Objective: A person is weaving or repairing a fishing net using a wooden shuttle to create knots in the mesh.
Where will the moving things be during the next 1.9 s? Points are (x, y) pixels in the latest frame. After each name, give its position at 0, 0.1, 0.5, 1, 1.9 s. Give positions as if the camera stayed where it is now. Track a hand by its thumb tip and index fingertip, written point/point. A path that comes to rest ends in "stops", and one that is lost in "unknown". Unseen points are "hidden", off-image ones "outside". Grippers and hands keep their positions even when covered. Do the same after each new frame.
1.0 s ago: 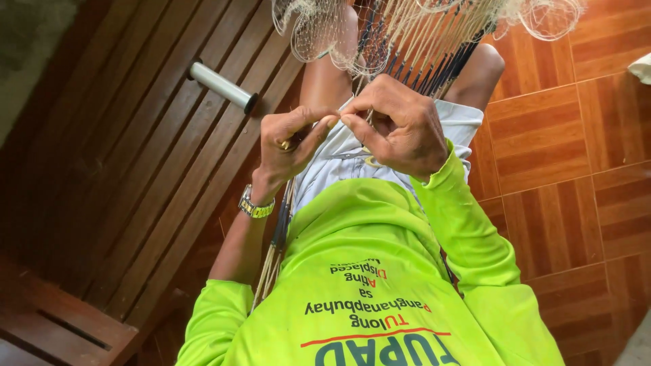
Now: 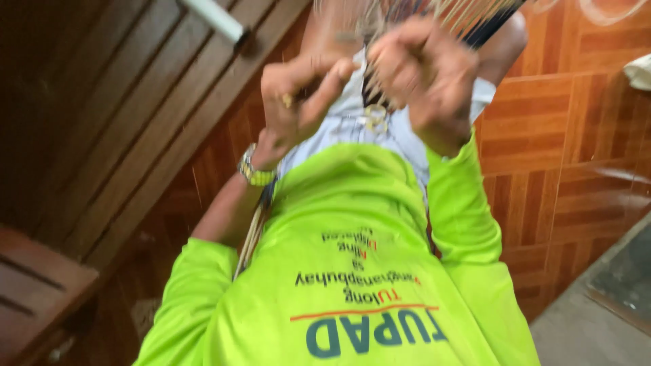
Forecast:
white nylon fishing net: (358, 14) (353, 14) (369, 16) (385, 13) (378, 9)
left hand: (348, 71)/(352, 67) (348, 72)/(353, 66) (339, 73)/(347, 75) (362, 83)/(360, 84) (359, 76)/(361, 71)
right hand: (392, 61)/(380, 52) (398, 37)/(384, 35) (382, 61)/(365, 52) (372, 77)/(373, 76) (399, 76)/(404, 77)

